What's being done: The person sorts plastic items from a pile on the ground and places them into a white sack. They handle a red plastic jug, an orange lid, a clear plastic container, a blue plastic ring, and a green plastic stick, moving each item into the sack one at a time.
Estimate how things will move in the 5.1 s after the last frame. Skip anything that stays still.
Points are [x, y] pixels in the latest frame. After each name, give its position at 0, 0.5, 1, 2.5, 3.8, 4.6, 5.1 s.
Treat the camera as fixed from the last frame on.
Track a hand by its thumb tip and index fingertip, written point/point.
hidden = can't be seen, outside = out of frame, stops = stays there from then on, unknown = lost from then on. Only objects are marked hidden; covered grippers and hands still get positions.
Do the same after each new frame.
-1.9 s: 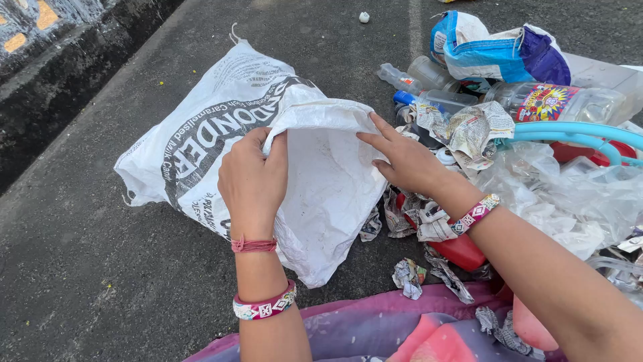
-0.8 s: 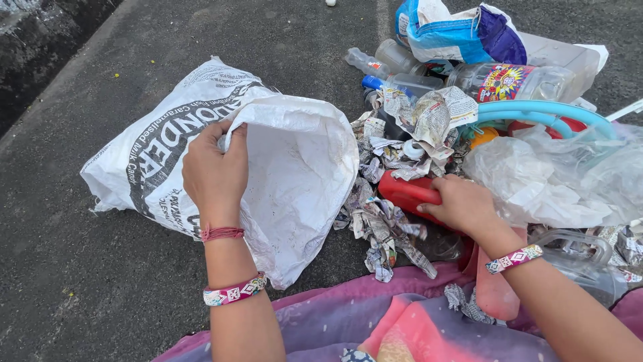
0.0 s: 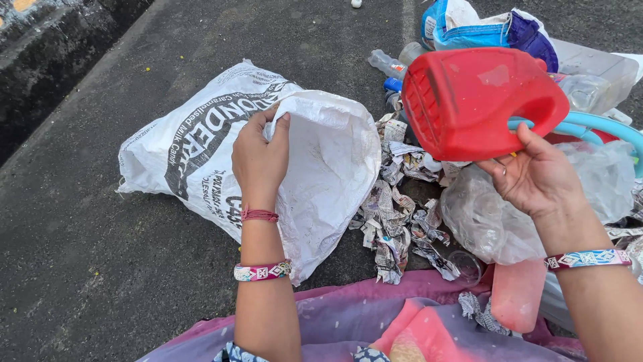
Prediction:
white printed sack: [256, 161] [256, 162] [259, 164] [280, 158] [299, 162] [297, 157] [294, 153]
red plastic jug: [482, 103] [380, 202] [335, 164] [306, 136] stops
crumpled translucent plastic bag: [522, 206] [522, 206] [522, 206] [522, 206] [522, 206] [486, 210] [451, 228]
left hand: [286, 117]/[276, 115] [306, 109]/[295, 103] [300, 113]/[291, 104] [272, 109]/[265, 102] [305, 117]/[295, 107] [288, 108]/[285, 97] [275, 107]/[270, 94]
right hand: [522, 124]/[494, 119] [428, 174]/[417, 185] [374, 160]/[363, 174] [357, 100]/[360, 93] [464, 154]/[455, 146] [500, 181]/[525, 150] [449, 245]/[432, 193]

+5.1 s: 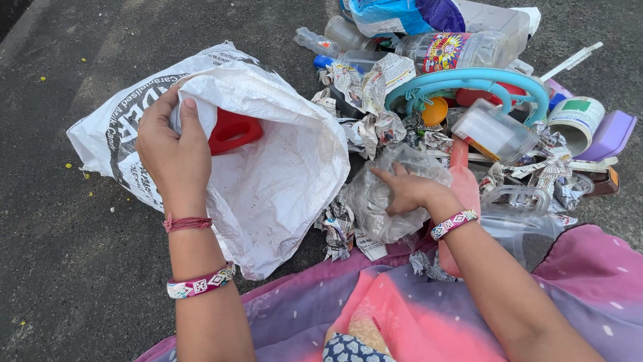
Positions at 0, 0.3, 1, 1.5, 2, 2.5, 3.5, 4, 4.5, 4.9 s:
white printed sack: [221, 151] [218, 149] [223, 150] [223, 150] [217, 154] [219, 150] [207, 170] [210, 164] [213, 151] [212, 144]
orange lid: [433, 111] [433, 111] [433, 111] [433, 111] [431, 119] [437, 117] [303, 156] [259, 189] [248, 143] [286, 158]
crumpled translucent plastic bag: [392, 196] [385, 179] [387, 189] [392, 186] stops
left hand: [187, 104]/[180, 91] [188, 97]/[176, 84] [203, 101]/[190, 87] [206, 108]/[191, 93] [209, 110]/[187, 90] [206, 128]/[192, 107] [200, 134]/[199, 137] [182, 116]/[206, 131] [187, 115]/[209, 131] [187, 112]/[209, 128]
right hand: [395, 213]/[372, 167] [381, 191]/[363, 155] [405, 164]/[403, 161] [434, 130]/[433, 121] [428, 147]/[438, 137] [444, 151]/[446, 137] [305, 153]/[281, 104] [258, 180]/[249, 176] [250, 175]/[247, 164] [265, 176]/[267, 174]

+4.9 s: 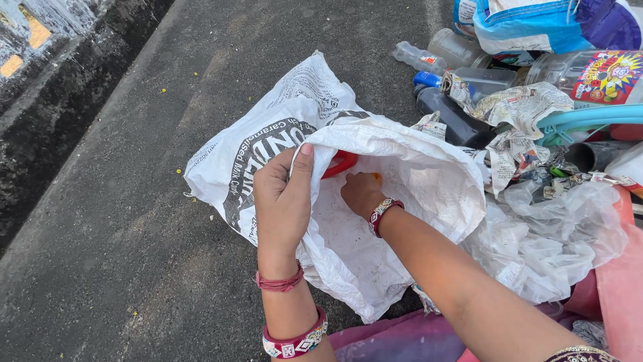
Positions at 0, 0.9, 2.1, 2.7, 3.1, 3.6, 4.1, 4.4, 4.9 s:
white printed sack: [327, 181] [321, 191] [316, 210] [315, 213] [313, 204] [318, 203] [326, 198] [327, 197] [322, 206]
orange lid: [375, 179] [347, 177] hidden [348, 193] stops
clear plastic container: [629, 169] [629, 169] [629, 169] [629, 169] [629, 169] [629, 169] [629, 169] outside [595, 162]
left hand: [307, 148]/[324, 162] [320, 153]/[316, 184] [362, 184]/[318, 157] [305, 170]/[299, 176] [292, 159]/[292, 179] [315, 164]/[301, 180] stops
right hand: [351, 196]/[352, 194] [346, 226]/[341, 203] [360, 134]/[360, 129] [355, 157]/[355, 148] [417, 159]/[391, 138] [491, 177]/[501, 139] outside outside [600, 169]/[605, 161]

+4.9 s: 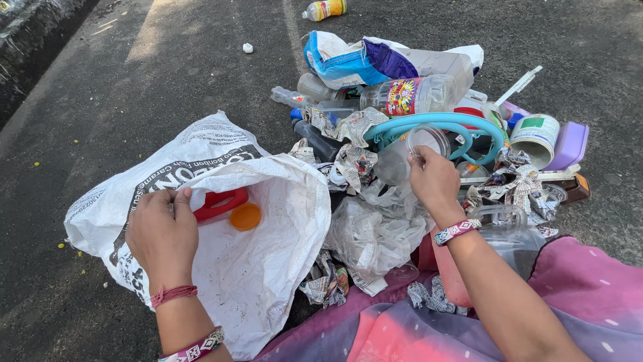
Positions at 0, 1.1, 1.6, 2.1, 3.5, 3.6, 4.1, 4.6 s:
white printed sack: [206, 226] [193, 236] [193, 237] [201, 219] stops
clear plastic container: [414, 155] [281, 220] [274, 179] [269, 181] hidden hidden hidden [260, 176]
left hand: [187, 189]/[182, 205] [181, 185]/[180, 197] [184, 183]/[182, 195] [185, 180]/[180, 195] [207, 180]/[203, 194] [204, 179]/[200, 193] [206, 183]/[201, 194] [210, 190]/[204, 195]
right hand: [413, 158]/[415, 153] [309, 248]/[289, 240] [273, 204]/[267, 195] [274, 175]/[270, 171] [264, 199]/[267, 173] [266, 204]/[266, 172] [251, 219]/[250, 174] [346, 192]/[338, 173]

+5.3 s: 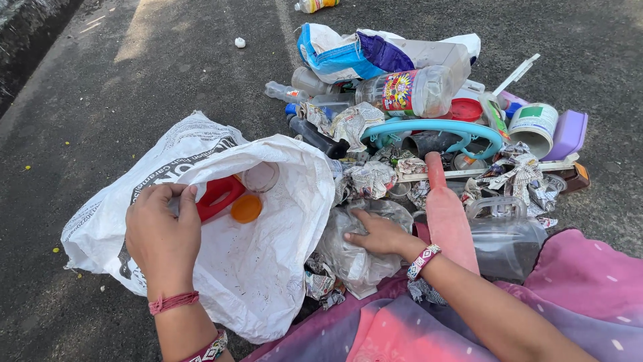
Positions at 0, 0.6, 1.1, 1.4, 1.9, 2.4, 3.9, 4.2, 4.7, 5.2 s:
white printed sack: [211, 216] [212, 214] [207, 217] [208, 217] [206, 222] [208, 225] [212, 228] [206, 229] [197, 231] [193, 225]
pink plastic toy bat: [449, 221] [447, 228] [436, 226] [442, 224] [415, 216] [356, 185] [235, 208] [241, 191] [228, 203] [221, 212]
left hand: [193, 189]/[188, 197] [193, 188]/[189, 195] [191, 187]/[187, 195] [195, 187]/[188, 196] [193, 189]/[188, 197] [194, 187]/[189, 196] [197, 190]/[194, 198] [192, 191]/[191, 198] [186, 189]/[186, 196] [179, 189]/[179, 194]
right hand: [347, 239]/[353, 209] [432, 170]/[441, 168] [427, 188]/[446, 176] [436, 174]/[440, 178] [404, 159]/[392, 164] [376, 163]/[373, 172] [279, 244]/[265, 218] [257, 211]/[246, 192] [245, 202]/[250, 195] [241, 274]/[239, 260]

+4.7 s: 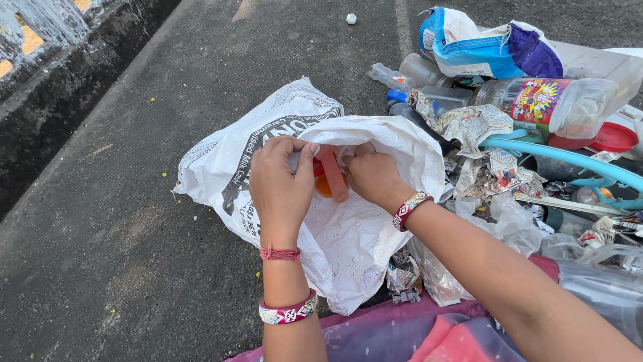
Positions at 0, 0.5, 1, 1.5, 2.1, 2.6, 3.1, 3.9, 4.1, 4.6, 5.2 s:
white printed sack: [311, 186] [312, 179] [314, 174] [311, 175] [305, 180] [328, 180] [325, 179] [322, 179] [323, 180] [325, 178] [325, 174]
light blue plastic ring: [568, 163] [568, 163] [568, 163] [568, 163] [568, 163] [563, 157] [548, 170] [525, 174] [525, 175] [522, 180] [462, 206]
right hand: [343, 172]/[347, 166] [319, 239]/[318, 226] [321, 242]/[325, 210] [322, 246]/[323, 214] [416, 210]/[404, 167] [539, 177]/[570, 136] [532, 172]/[544, 155] [571, 178]/[592, 173] [571, 185]/[584, 172] [549, 184]/[552, 182] [446, 223]/[454, 190]

